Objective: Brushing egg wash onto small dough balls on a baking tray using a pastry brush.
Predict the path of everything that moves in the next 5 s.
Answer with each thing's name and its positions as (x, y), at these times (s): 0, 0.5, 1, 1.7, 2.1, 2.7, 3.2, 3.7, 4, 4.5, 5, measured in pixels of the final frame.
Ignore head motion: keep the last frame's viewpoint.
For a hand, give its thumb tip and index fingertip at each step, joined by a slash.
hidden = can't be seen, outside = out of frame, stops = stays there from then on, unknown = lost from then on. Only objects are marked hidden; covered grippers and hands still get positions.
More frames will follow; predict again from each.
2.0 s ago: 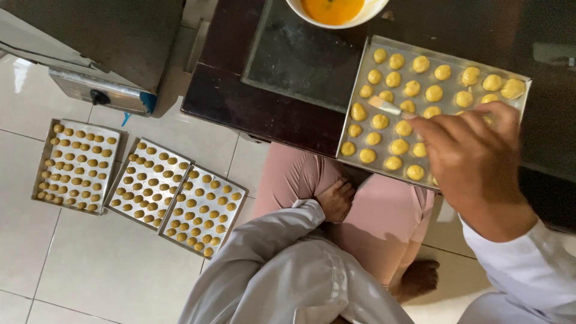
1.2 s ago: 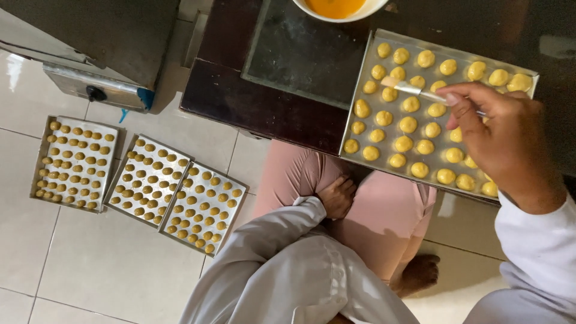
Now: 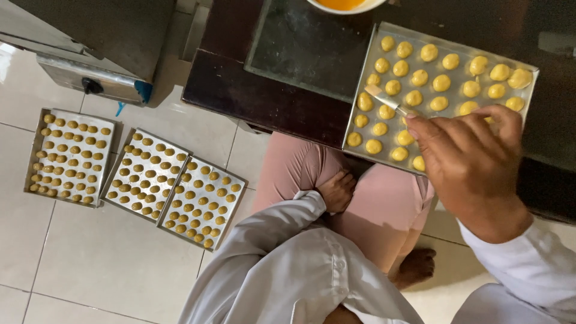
small pastry brush with clear handle: (405, 113) (402, 132) (423, 121) (393, 154) (398, 158) (397, 158) (379, 176) (390, 186) (398, 190) (407, 186) outside
right hand: (413, 122)/(410, 122) (412, 141)/(405, 144) (438, 127)/(434, 121) (399, 165)/(397, 164) (414, 163)/(404, 166) (407, 161)/(400, 167) (383, 187)/(383, 187) (396, 199)/(394, 194) (404, 208)/(403, 199) (409, 200)/(407, 195) outside

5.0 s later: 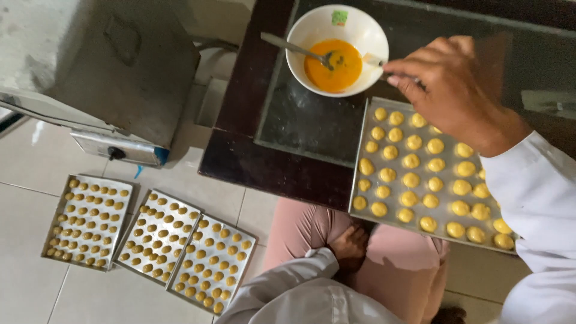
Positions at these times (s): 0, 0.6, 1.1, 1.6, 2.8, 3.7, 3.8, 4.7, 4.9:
small pastry brush with clear handle: (396, 68) (420, 69) (436, 152) (438, 139) (425, 152) (455, 130) (445, 132) (419, 184) (419, 195)
right hand: (390, 78)/(384, 72) (434, 56)/(422, 61) (443, 168)/(440, 156) (441, 146)/(435, 142) (418, 156)/(422, 159) (482, 115)/(470, 122) (462, 120)/(451, 126) (419, 194)/(420, 191) (423, 209)/(421, 204)

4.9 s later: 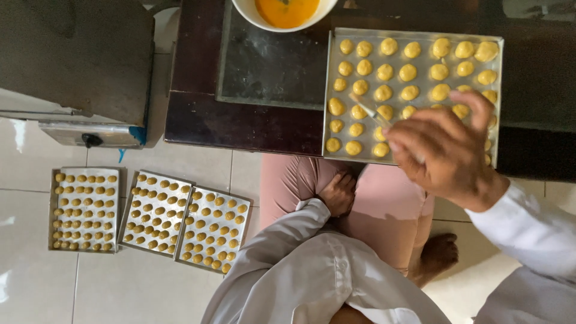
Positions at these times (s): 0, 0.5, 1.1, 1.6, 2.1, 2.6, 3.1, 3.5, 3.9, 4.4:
small pastry brush with clear handle: (385, 124) (419, 67) (420, 90) (408, 105) (399, 134) (420, 124) (389, 143) (388, 144) (386, 158) (386, 172)
right hand: (390, 137)/(389, 134) (432, 51)/(435, 62) (431, 77)/(435, 90) (410, 97)/(419, 112) (402, 133)/(405, 135) (438, 120)/(432, 124) (388, 158)/(390, 150) (388, 161)/(387, 154) (395, 180)/(391, 171) (396, 192)/(390, 183)

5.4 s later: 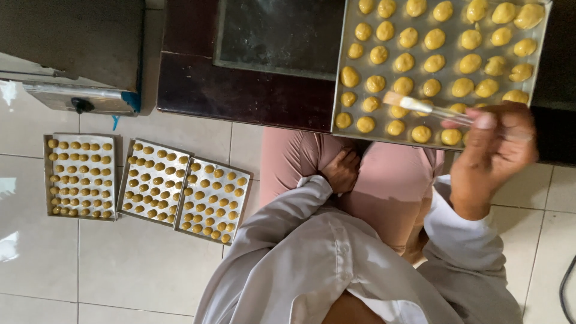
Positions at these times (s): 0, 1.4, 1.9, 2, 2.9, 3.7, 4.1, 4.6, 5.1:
small pastry brush with clear handle: (446, 113) (443, 142) (404, 166) (432, 160) outside outside (515, 7) (493, 20) (486, 27)
right hand: (489, 115)/(477, 115) (471, 144)/(454, 142) (417, 186)/(408, 178) (453, 179)/(436, 171) outside outside (532, 11)/(511, 11) (497, 29)/(491, 26) (489, 41)/(479, 39)

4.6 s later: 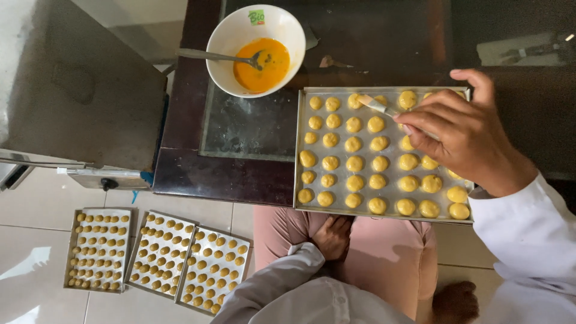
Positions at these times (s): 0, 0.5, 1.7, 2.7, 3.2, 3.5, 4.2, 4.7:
small pastry brush with clear handle: (400, 117) (393, 124) (390, 143) (378, 180) (375, 195) (381, 196) (371, 199) (380, 213)
right hand: (403, 123)/(401, 120) (395, 134)/(393, 131) (395, 148)/(392, 150) (380, 191)/(384, 189) (378, 210)/(380, 204) (384, 206)/(385, 204) (367, 213)/(370, 205) (385, 231)/(385, 219)

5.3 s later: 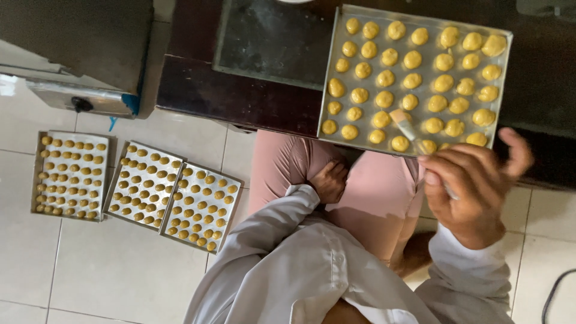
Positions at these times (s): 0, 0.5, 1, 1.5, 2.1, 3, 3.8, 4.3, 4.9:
small pastry brush with clear handle: (424, 152) (415, 154) (408, 167) (422, 166) (418, 171) (425, 146) (447, 158) (441, 155) (490, 14)
right hand: (432, 169)/(424, 166) (424, 172)/(421, 170) (419, 183)/(409, 176) (435, 181)/(426, 177) (427, 191)/(420, 185) (439, 133)/(440, 146) (468, 142)/(450, 161) (457, 145)/(453, 153) outside/(500, 5)

